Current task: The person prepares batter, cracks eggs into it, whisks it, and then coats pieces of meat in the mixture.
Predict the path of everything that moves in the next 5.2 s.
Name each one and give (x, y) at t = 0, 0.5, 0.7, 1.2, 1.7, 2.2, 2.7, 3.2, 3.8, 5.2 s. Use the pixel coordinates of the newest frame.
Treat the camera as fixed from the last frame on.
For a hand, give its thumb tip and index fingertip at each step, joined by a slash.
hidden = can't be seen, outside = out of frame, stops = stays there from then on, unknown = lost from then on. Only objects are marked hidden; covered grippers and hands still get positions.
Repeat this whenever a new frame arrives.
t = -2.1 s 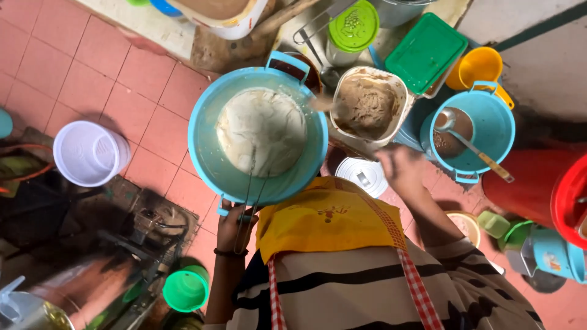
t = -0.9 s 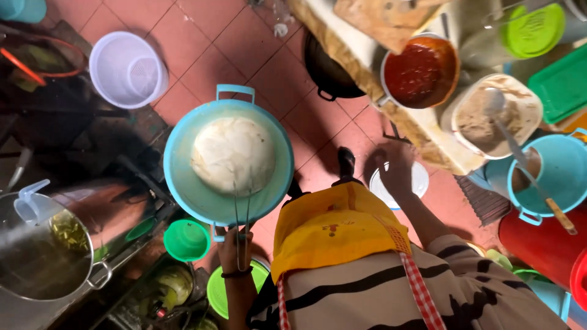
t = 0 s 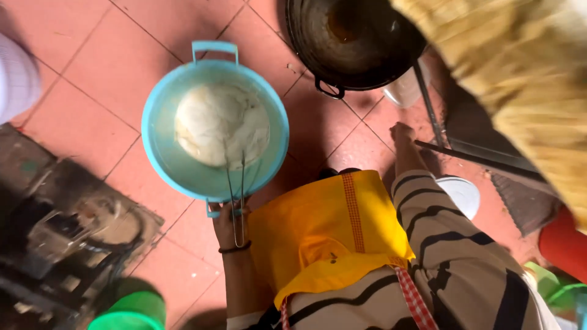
light blue two-handled basin of batter: (216, 130) (220, 132) (212, 137) (225, 133) (246, 146) (208, 292) (383, 291) (365, 247) hidden hidden
metal tongs: (237, 200) (239, 190) (235, 192) (242, 192) (260, 203) outside outside hidden (48, 186) hidden
translucent plastic lid: (405, 87) (405, 87) (405, 82) (402, 93) (384, 135) hidden hidden hidden hidden hidden
left hand: (234, 208)/(212, 193) (244, 195)/(238, 191) (231, 196)/(216, 194) (240, 197)/(234, 189) (249, 212)/(244, 205) outside outside outside unknown
right hand: (386, 128)/(386, 136) (386, 87)/(381, 91) (405, 95)/(399, 97) (416, 121)/(423, 118) (409, 134)/(409, 136) unknown

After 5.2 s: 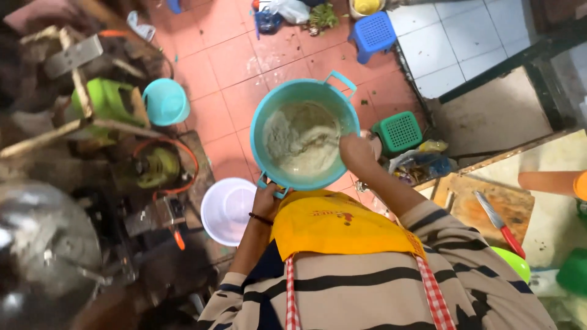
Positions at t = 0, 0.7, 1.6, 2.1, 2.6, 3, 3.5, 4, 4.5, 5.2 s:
light blue two-handled basin of batter: (305, 135) (353, 36) outside outside outside outside outside outside outside outside
metal tongs: (326, 140) (368, 48) outside outside outside outside outside outside outside outside
left hand: (281, 188)/(271, 166) (303, 57)/(305, 42) outside outside outside outside outside outside outside outside
right hand: (343, 147)/(346, 145) (382, 55)/(381, 58) outside outside outside outside outside outside outside outside

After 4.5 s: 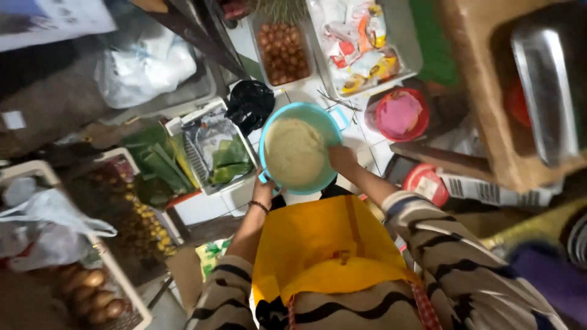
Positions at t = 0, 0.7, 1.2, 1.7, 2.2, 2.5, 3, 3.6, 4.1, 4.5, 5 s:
light blue two-handled basin of batter: (301, 148) (308, 127) (311, 121) stops
metal tongs: (321, 144) (330, 133) (334, 124) (334, 124) (336, 114) (327, 118) (314, 116) (304, 118) (309, 117) (313, 114) (311, 112)
brown egg: hidden hidden hidden hidden (308, 123) (310, 125) (313, 126) (312, 125) (313, 121) (312, 121) (256, 128)
left hand: (276, 183)/(265, 162) (281, 140)/(280, 135) (283, 86)/(282, 87) (288, 62)/(287, 58) (306, 123)/(306, 116) (308, 125)/(310, 119) (311, 124)/(312, 119) (314, 124)/(313, 116) (312, 124)/(313, 114) (309, 121)/(315, 117) (260, 122)/(249, 123)
right hand: (334, 152)/(333, 148) (344, 135)/(340, 128) (349, 133)/(351, 132) (344, 139)/(349, 134) (333, 122)/(334, 121) (326, 125)/(328, 123) (321, 127)/(323, 125) (315, 127)/(315, 120) stops

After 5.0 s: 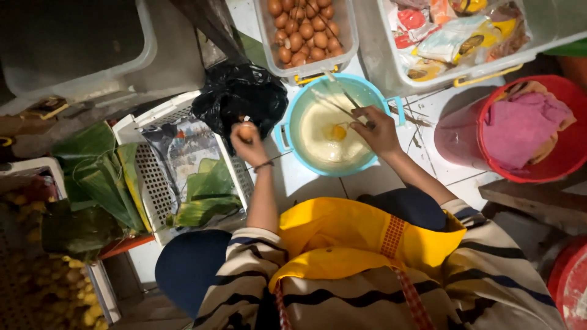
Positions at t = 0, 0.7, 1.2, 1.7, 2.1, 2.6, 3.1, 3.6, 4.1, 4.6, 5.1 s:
metal tongs: (344, 104) (359, 114) (358, 117) (395, 96) (370, 91) (351, 105) (357, 103) (357, 107) (380, 113) (381, 113) (397, 101)
brown egg: hidden hidden (291, 33) (339, 110) (350, 119) (355, 126) (357, 124) (247, 129) (248, 133) stops
brown egg: hidden hidden hidden hidden hidden hidden hidden hidden hidden (311, 73) (334, 76)
left hand: (258, 125)/(239, 124) (307, 43)/(303, 45) (302, 41)/(302, 38) (339, 117)/(336, 104) (352, 127)/(348, 111) (355, 136)/(355, 116) (354, 129)/(362, 116) (262, 127)/(235, 123) (318, 59)/(317, 61) (325, 58)/(320, 56) (330, 80)/(330, 61)
right hand: (349, 126)/(352, 113) (372, 136)/(376, 123) (370, 140)/(375, 127) (383, 127)/(390, 118) (368, 131)/(379, 119) (359, 140)/(366, 123) (367, 135)/(374, 122) (364, 134)/(368, 122) (382, 136)/(390, 125) (381, 138)/(387, 128) (387, 121)/(395, 120)

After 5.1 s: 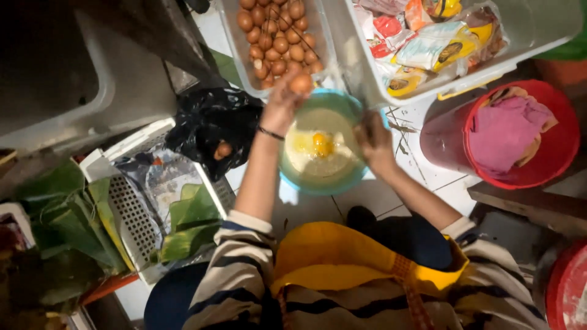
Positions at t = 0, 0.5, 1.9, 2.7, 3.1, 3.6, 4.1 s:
metal tongs: (363, 105) (337, 108) (337, 113) (351, 111) (373, 95) (317, 124) (314, 118)
brown egg: (300, 84) (317, 130) (223, 153) stops
brown egg: hidden hidden hidden (281, 59) (321, 114) (321, 137) (324, 138)
left hand: (298, 88)/(295, 69) (319, 132)/(316, 118) (254, 100)/(252, 95) (276, 55)/(283, 53) (313, 116)/(315, 105) (329, 141)/(321, 124) (329, 148)/(324, 129)
right hand: (356, 126)/(364, 125) (332, 141)/(344, 128) (343, 138)/(348, 128) (351, 135)/(356, 123) (355, 130)/(362, 121) (328, 150)/(335, 139) (327, 153)/(334, 137)

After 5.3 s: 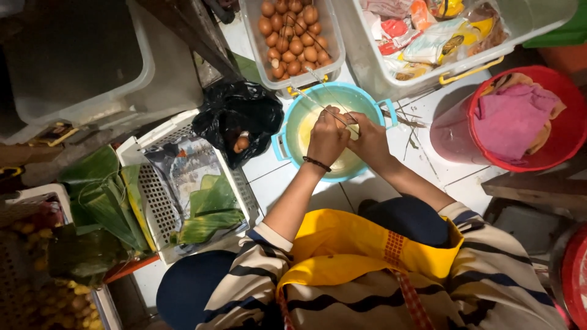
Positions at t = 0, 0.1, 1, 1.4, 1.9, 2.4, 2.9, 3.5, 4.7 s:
metal tongs: (326, 106) (326, 106) (327, 109) (333, 113) (335, 115) (330, 110) (362, 98) (364, 100) (328, 99)
brown egg: (339, 120) (340, 121) (338, 126) (338, 128) (340, 122) (257, 135) hidden hidden hidden
brown egg: hidden hidden hidden hidden hidden hidden hidden (310, 50) (330, 123)
left hand: (344, 131)/(338, 110) (344, 132)/(337, 110) (347, 133)/(340, 121) (341, 130)/(341, 126) (342, 128)/(347, 121) (257, 135)/(255, 126) (292, 64)/(297, 60) (318, 43)/(311, 50) (334, 126)/(331, 113)
right hand: (342, 136)/(347, 118) (343, 136)/(347, 119) (337, 139)/(345, 123) (345, 132)/(351, 121) (347, 126)/(357, 122) (340, 130)/(343, 119) (359, 117)/(365, 113) (367, 120)/(373, 116) (337, 130)/(344, 114)

